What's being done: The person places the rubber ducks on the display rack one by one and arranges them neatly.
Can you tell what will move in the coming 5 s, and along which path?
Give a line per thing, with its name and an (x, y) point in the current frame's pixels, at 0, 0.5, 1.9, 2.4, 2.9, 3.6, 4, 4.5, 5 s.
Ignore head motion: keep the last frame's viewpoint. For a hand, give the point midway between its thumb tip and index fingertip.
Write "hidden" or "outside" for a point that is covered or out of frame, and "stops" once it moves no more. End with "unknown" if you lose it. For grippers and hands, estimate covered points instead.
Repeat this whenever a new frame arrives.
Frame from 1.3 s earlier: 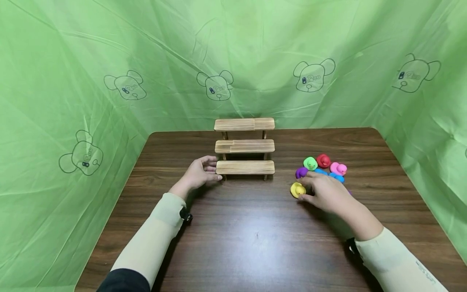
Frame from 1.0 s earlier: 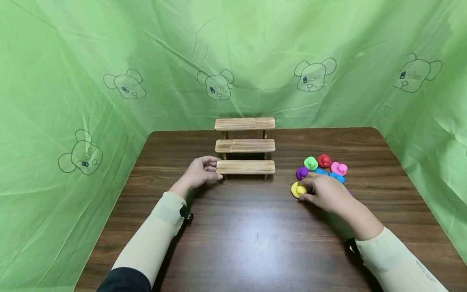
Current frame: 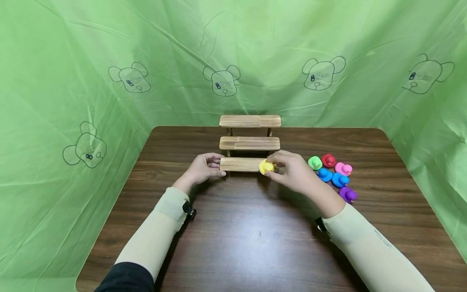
yellow rubber duck: (266, 167) (251, 163) (228, 163) stops
right hand: (266, 169) (248, 162) (226, 162) (234, 159) (264, 159) (307, 154) (335, 154) (348, 161) (347, 169)

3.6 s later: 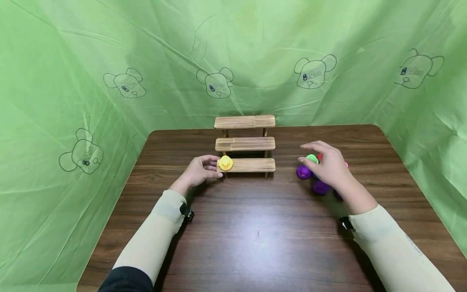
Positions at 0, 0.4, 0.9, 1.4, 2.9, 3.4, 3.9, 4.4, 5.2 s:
pink rubber duck: (338, 166) (338, 166) (338, 166) (340, 166) (330, 154) (309, 156) (291, 159) (274, 162) (255, 161)
right hand: (301, 153) (330, 151) (343, 158) (342, 166) (333, 152) (310, 154) (291, 157) (273, 161) (255, 160)

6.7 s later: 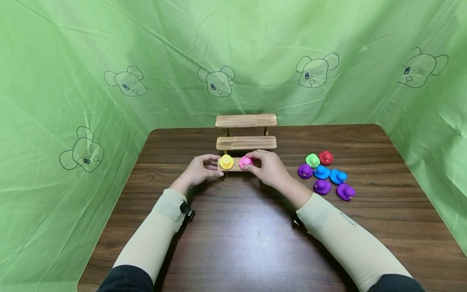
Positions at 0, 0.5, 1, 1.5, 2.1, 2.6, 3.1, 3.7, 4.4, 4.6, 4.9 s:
right hand: (244, 162) (244, 162) (247, 161) (264, 157) (297, 145) (318, 142) (329, 144) (330, 151) (327, 155) stops

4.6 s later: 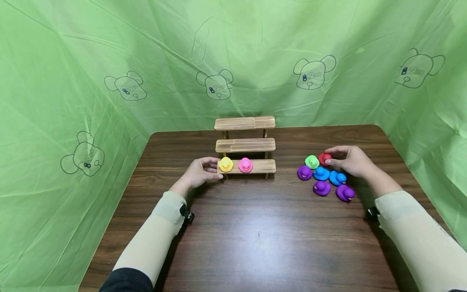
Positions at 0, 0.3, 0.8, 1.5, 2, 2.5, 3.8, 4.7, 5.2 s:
red rubber duck: (325, 160) (325, 160) (327, 156) (319, 150) (305, 152) (294, 154) (270, 163) (266, 165) (266, 165)
right hand: (326, 157) (326, 158) (330, 154) (321, 148) (305, 151) (294, 153) (270, 161) (265, 164) (265, 165)

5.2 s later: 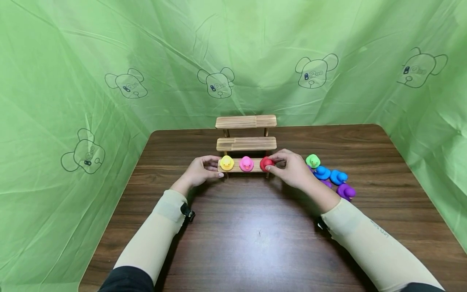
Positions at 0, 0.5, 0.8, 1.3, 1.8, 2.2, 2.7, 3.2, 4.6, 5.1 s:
green rubber duck: (312, 161) (312, 161) (312, 161) (312, 161) (312, 161) (313, 161) (313, 161) (313, 161) (298, 149) (282, 146)
right hand: (266, 164) (270, 163) (282, 157) (302, 152) (311, 154) (312, 158) (314, 159) (314, 159) (298, 147) (282, 143)

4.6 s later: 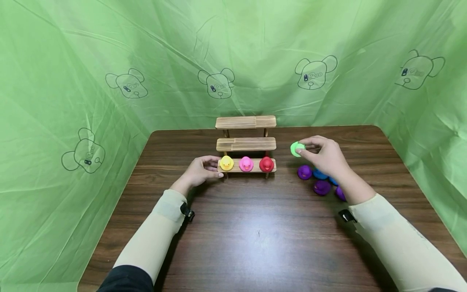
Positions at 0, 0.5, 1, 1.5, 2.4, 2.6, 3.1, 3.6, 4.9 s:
green rubber duck: (298, 149) (281, 145) (269, 144) (256, 143) (237, 140) (234, 140) (228, 141) stops
right hand: (298, 147) (282, 144) (269, 142) (256, 142) (235, 138) (231, 138) (225, 139) (222, 141) (229, 137)

